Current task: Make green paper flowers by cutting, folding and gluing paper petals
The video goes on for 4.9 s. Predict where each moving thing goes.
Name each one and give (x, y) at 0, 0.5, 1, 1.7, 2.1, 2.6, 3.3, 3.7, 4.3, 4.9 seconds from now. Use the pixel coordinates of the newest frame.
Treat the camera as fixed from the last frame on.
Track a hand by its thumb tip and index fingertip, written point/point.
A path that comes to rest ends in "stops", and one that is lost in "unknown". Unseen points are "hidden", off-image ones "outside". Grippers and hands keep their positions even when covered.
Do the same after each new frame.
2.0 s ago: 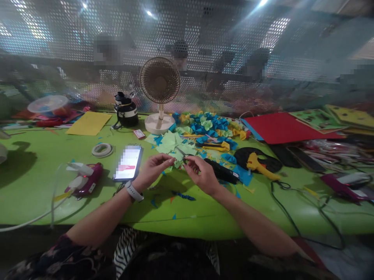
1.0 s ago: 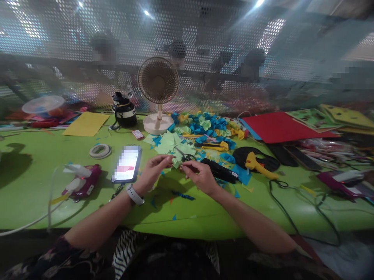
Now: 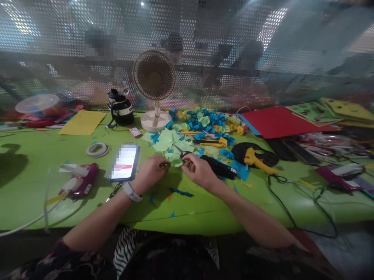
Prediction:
small green paper flower: (175, 163) (177, 161) (179, 160) (173, 162) (172, 163) (172, 159) (167, 155) (167, 153) stops
yellow hot glue gun: (254, 159) (254, 159) (254, 159) (254, 159) (253, 159) (281, 147) (184, 155) stops
left hand: (167, 166)/(170, 167) (173, 163)/(174, 165) (176, 163)/(173, 164) (173, 162)/(170, 164) (174, 162)/(170, 164) (171, 159)/(169, 160) (168, 154)/(165, 156) stops
right hand: (182, 167)/(182, 161) (183, 162)/(186, 163) (184, 161)/(186, 162) (241, 149)/(237, 146) (256, 165)/(256, 157) (256, 146)/(257, 144) (185, 164)/(187, 163) stops

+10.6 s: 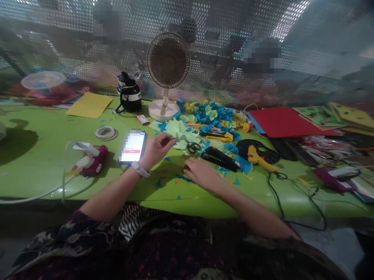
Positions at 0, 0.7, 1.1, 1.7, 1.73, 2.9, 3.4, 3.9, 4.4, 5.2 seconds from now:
small green paper flower: (178, 140) (183, 146) (184, 146) stops
left hand: (176, 141)/(173, 142) (179, 150)/(178, 149) (180, 150)/(180, 151) (182, 151)/(182, 152) (182, 151)/(182, 152) (182, 152)/(182, 153) (184, 150)/(181, 151) (185, 153)/(182, 153) stops
right hand: (185, 171)/(186, 170) (189, 149)/(190, 151) (190, 150)/(190, 151) (191, 149)/(189, 151) (191, 149)/(189, 151) (190, 151)/(192, 152) (193, 150)/(192, 147) (192, 149)/(189, 149) stops

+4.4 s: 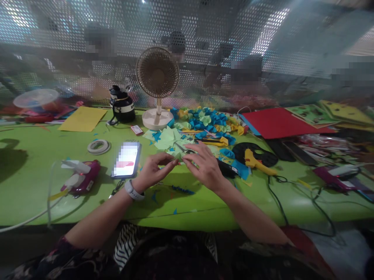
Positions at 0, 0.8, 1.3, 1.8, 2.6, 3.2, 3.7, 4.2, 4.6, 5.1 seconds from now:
small green paper flower: (179, 158) (178, 158) (179, 158) (178, 156) (183, 157) (181, 157) (182, 156) (184, 154) (183, 153) (196, 143)
left hand: (177, 163)/(176, 164) (176, 162)/(177, 164) (177, 162)/(177, 164) (176, 161)/(176, 162) (178, 165)/(176, 161) (176, 163)/(174, 162) (176, 163)/(177, 160) (176, 165)/(178, 156) (175, 164)/(178, 153) (169, 155)/(173, 144)
right hand: (185, 159)/(183, 159) (185, 159)/(182, 160) (185, 160)/(181, 160) (183, 162)/(181, 160) (191, 161)/(187, 157) (188, 161)/(186, 160) (190, 160)/(186, 159) (192, 154)/(188, 148) (189, 154)/(186, 153) (200, 144)/(197, 143)

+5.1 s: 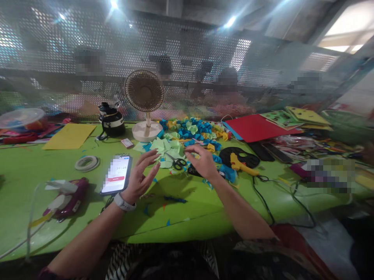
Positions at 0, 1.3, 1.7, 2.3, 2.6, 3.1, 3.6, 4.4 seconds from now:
small green paper flower: (183, 152) hidden hidden (171, 133) stops
light green paper square: hidden hidden hidden hidden hidden (170, 151) (174, 146) (162, 172)
left hand: (158, 166)/(161, 155) (164, 171)/(169, 162) (165, 171)/(169, 163) (165, 172)/(170, 167) (164, 173)/(170, 169) (166, 173)/(170, 168) (165, 173)/(169, 169) (161, 164)/(163, 165)

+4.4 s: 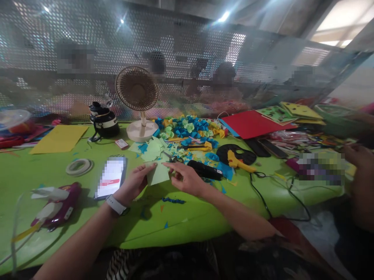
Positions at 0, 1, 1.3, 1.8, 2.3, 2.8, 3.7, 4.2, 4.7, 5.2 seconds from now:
light green paper square: (158, 173) (162, 170) (162, 172) (162, 172) (164, 172) (161, 171) (164, 169) stops
left hand: (158, 165)/(160, 166) (167, 176)/(167, 166) (168, 176)/(168, 169) (167, 176)/(169, 171) (167, 176)/(168, 169) (167, 175)/(168, 168) (167, 176)/(165, 164) (163, 174)/(162, 161) stops
right hand: (172, 179)/(162, 168) (168, 170)/(173, 174) (169, 170)/(173, 174) (169, 171)/(174, 175) (173, 165)/(176, 171) (169, 170)/(176, 174) (165, 175)/(173, 177) (167, 173)/(175, 175) (168, 179)/(172, 179) (172, 172)/(177, 175)

